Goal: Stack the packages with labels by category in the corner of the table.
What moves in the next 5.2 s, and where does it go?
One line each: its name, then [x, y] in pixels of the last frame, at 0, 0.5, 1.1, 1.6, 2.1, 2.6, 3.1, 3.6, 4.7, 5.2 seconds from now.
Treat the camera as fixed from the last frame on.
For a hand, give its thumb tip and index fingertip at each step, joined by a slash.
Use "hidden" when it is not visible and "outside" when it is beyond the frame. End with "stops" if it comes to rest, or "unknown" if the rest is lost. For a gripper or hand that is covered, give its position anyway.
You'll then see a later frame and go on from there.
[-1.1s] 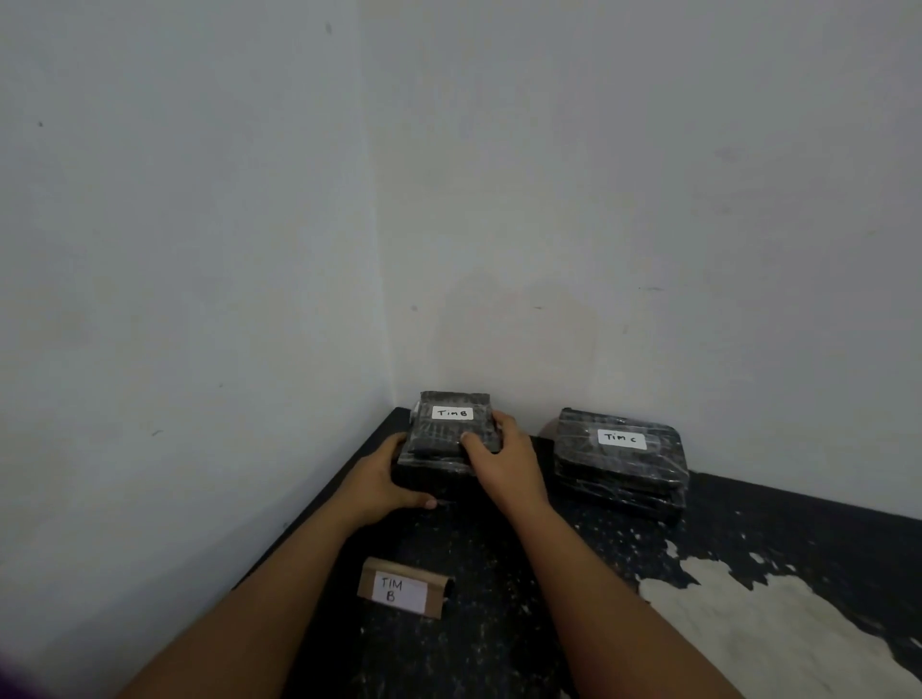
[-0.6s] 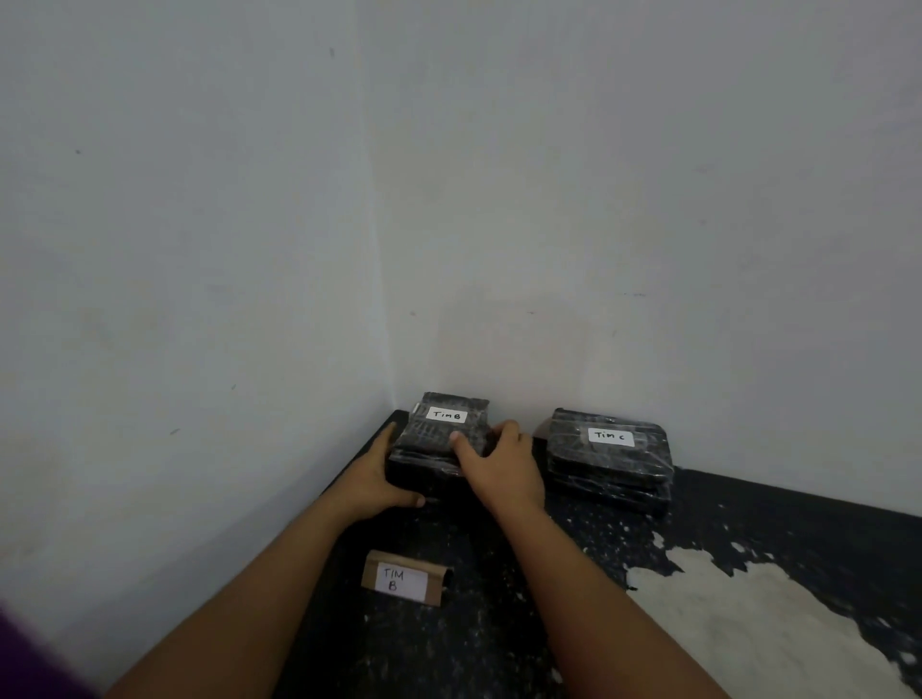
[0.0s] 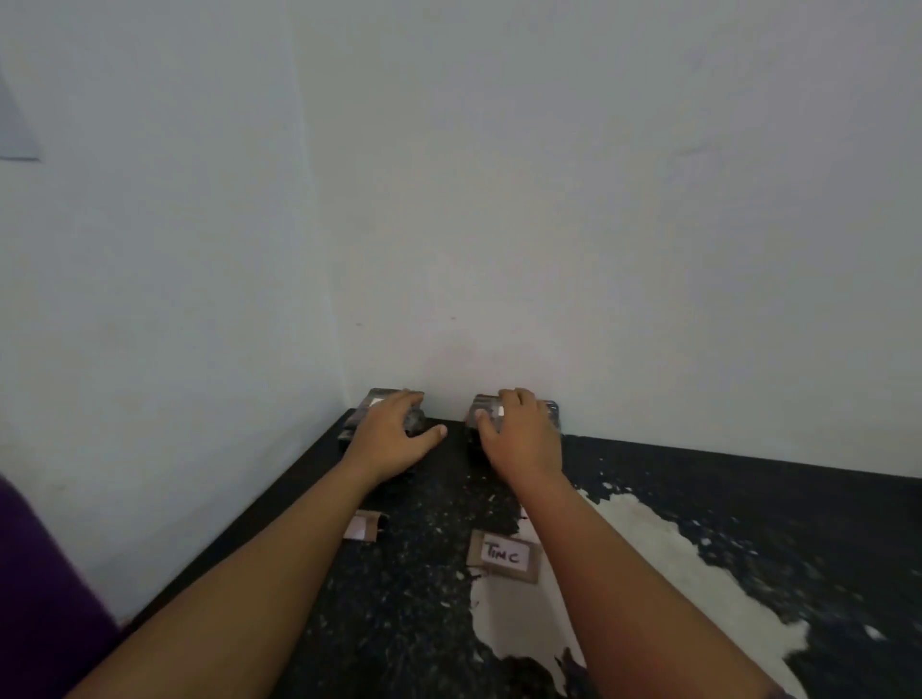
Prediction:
bottle-shaped black wrapped package labeled Tim C: hidden outside outside outside outside [835, 423] [652, 398] [522, 403] [510, 385] [516, 388]
left hand: [451, 426]/[427, 396] [679, 469]/[650, 451] outside/[908, 507] outside outside [818, 415]/[808, 446] [620, 387]/[627, 404] [500, 388]/[496, 385] [486, 366]/[467, 364] [492, 391]/[479, 396]
right hand: [483, 408]/[503, 393] [707, 459]/[717, 454] outside outside outside [831, 459]/[860, 416] [654, 436]/[683, 403] [519, 444]/[544, 407] [527, 423]/[548, 389] [543, 405]/[559, 374]

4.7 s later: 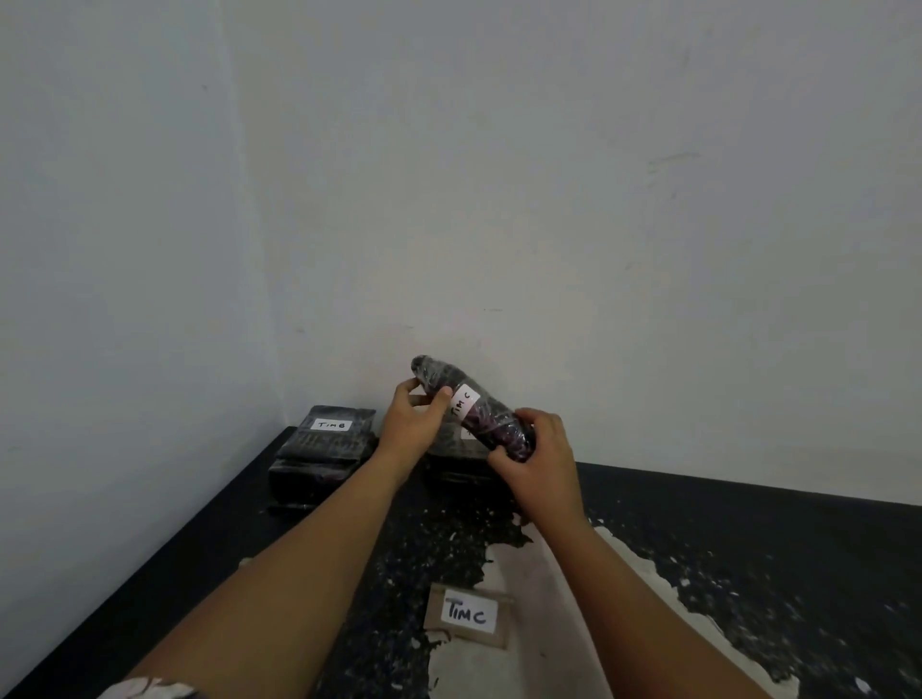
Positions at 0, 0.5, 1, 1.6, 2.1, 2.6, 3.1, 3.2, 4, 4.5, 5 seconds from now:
bottle-shaped black wrapped package labeled Tim C: [474, 408] [480, 407] [480, 405] [479, 415] [482, 406] [482, 413] [480, 415] [479, 413] [480, 442] [480, 464] [481, 469]
left hand: [446, 385]/[424, 381] [453, 412]/[438, 417] [454, 420]/[439, 429] [456, 433]/[439, 425] [460, 422]/[426, 403] [464, 428]/[423, 402] [461, 430]/[419, 401] [462, 433]/[426, 404] [485, 438]/[469, 437] [484, 460]/[454, 427] [484, 451]/[442, 432]
right hand: [493, 452]/[516, 413] [509, 428]/[526, 394] [513, 420]/[540, 391] [521, 439]/[540, 408] [545, 409]/[550, 402] [540, 412]/[550, 407] [520, 437]/[541, 405] [519, 440]/[543, 399] [464, 517]/[498, 514] [468, 516]/[500, 532] [477, 496]/[505, 507]

